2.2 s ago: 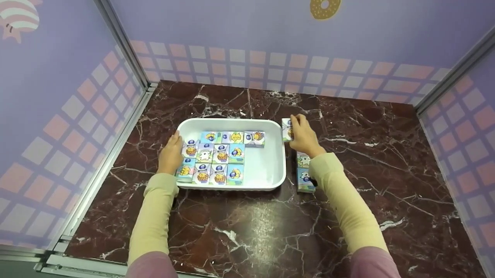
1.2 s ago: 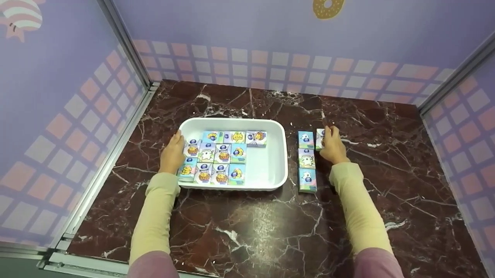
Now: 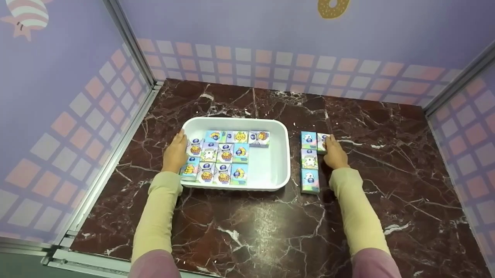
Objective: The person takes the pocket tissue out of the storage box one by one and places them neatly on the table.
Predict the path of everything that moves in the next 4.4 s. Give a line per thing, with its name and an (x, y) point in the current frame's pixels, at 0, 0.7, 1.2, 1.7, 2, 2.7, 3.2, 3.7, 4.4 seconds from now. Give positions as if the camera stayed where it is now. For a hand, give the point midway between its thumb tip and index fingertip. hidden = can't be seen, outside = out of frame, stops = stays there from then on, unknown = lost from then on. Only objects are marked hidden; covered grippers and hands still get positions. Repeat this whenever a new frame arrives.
right hand: (325, 143) (320, 135) (289, 130) (259, 147) (249, 158) (239, 173) (239, 175) (236, 171) (244, 175)

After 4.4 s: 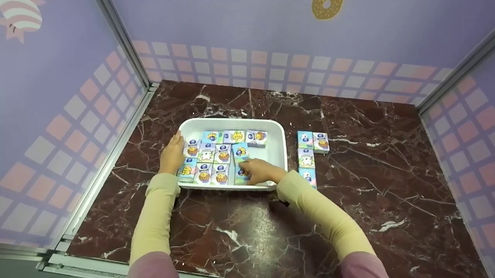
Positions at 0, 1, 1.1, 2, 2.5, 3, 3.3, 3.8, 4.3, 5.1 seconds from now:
blue tissue pack: (243, 173) (263, 155) (266, 152) (302, 144) (319, 149) (325, 155) (324, 158) stops
right hand: (242, 175) (262, 152) (266, 150) (303, 141) (317, 145) (324, 151) (323, 154) (321, 157) (320, 156) (314, 146)

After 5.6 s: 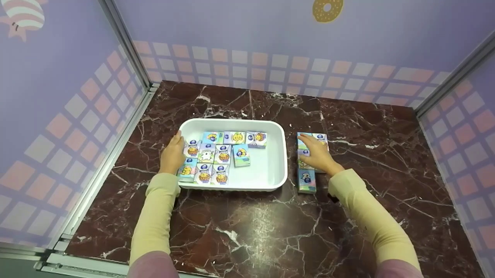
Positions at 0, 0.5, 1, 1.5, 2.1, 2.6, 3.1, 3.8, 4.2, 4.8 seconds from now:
right hand: (297, 143) (275, 145) (259, 147) (254, 146) (248, 143) (242, 150) (242, 155) stops

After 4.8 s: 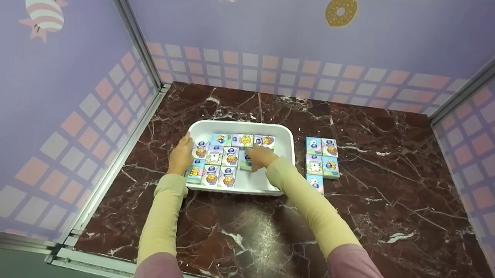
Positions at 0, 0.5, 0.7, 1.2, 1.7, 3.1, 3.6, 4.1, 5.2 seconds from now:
blue tissue pack: (247, 159) (255, 156) (258, 154) (267, 148) (282, 146) (333, 176) (334, 183) stops
right hand: (248, 157) (254, 153) (257, 150) (265, 146) (281, 142) (331, 172) (335, 178) (334, 182) (327, 178)

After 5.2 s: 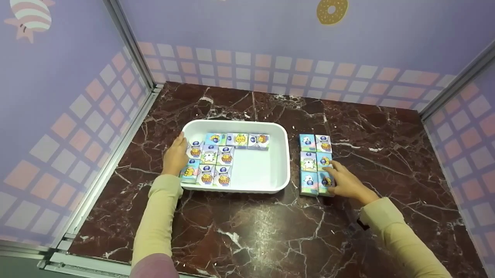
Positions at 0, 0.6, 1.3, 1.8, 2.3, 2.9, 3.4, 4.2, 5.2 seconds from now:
blue tissue pack: (215, 139) (215, 139) (215, 139) (215, 139) (215, 139) (215, 139) (215, 139) (227, 138) (227, 139)
lilac tissue pack with yellow cartoon: (237, 140) (237, 140) (237, 140) (237, 140) (237, 140) (237, 140) (237, 140) (248, 140) (249, 140)
purple and white tissue pack: (259, 141) (259, 141) (259, 141) (259, 141) (259, 141) (259, 141) (259, 141) (269, 144) (270, 144)
purple and white tissue pack: (195, 150) (195, 150) (195, 150) (195, 150) (195, 150) (195, 150) (196, 149) (211, 150) (216, 156)
pastel tissue pack with white cartoon: (209, 155) (209, 155) (209, 155) (209, 155) (209, 155) (209, 155) (212, 155) (229, 155) (238, 157)
purple and white tissue pack: (225, 155) (225, 155) (225, 155) (225, 155) (225, 155) (225, 155) (229, 155) (246, 156) (258, 157)
blue tissue pack with yellow cartoon: (190, 171) (190, 171) (190, 171) (190, 171) (190, 171) (190, 171) (192, 174) (211, 176) (230, 179)
purple and white tissue pack: (206, 175) (206, 175) (206, 175) (206, 175) (206, 175) (206, 175) (208, 175) (227, 176) (247, 178)
purple and white tissue pack: (223, 176) (223, 176) (223, 176) (223, 176) (223, 176) (223, 176) (225, 176) (244, 177) (264, 178)
left hand: (182, 143) (182, 143) (182, 143) (182, 142) (183, 142) (191, 146) (198, 148) (222, 155) (232, 160)
right hand: (322, 175) (313, 160) (295, 148) (292, 142) (279, 149) (278, 154) stops

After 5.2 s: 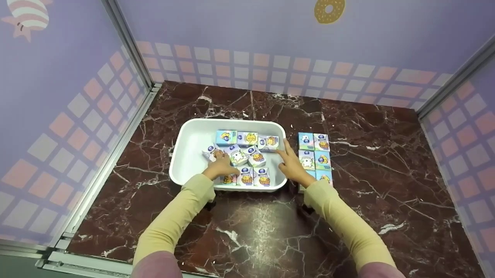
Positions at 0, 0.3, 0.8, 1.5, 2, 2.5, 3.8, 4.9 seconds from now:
left hand: (230, 158) (231, 159) (226, 157) (186, 149) (184, 149) stops
right hand: (275, 154) (275, 155) (275, 155) (276, 155) (276, 155) (266, 162) (261, 169) (263, 170)

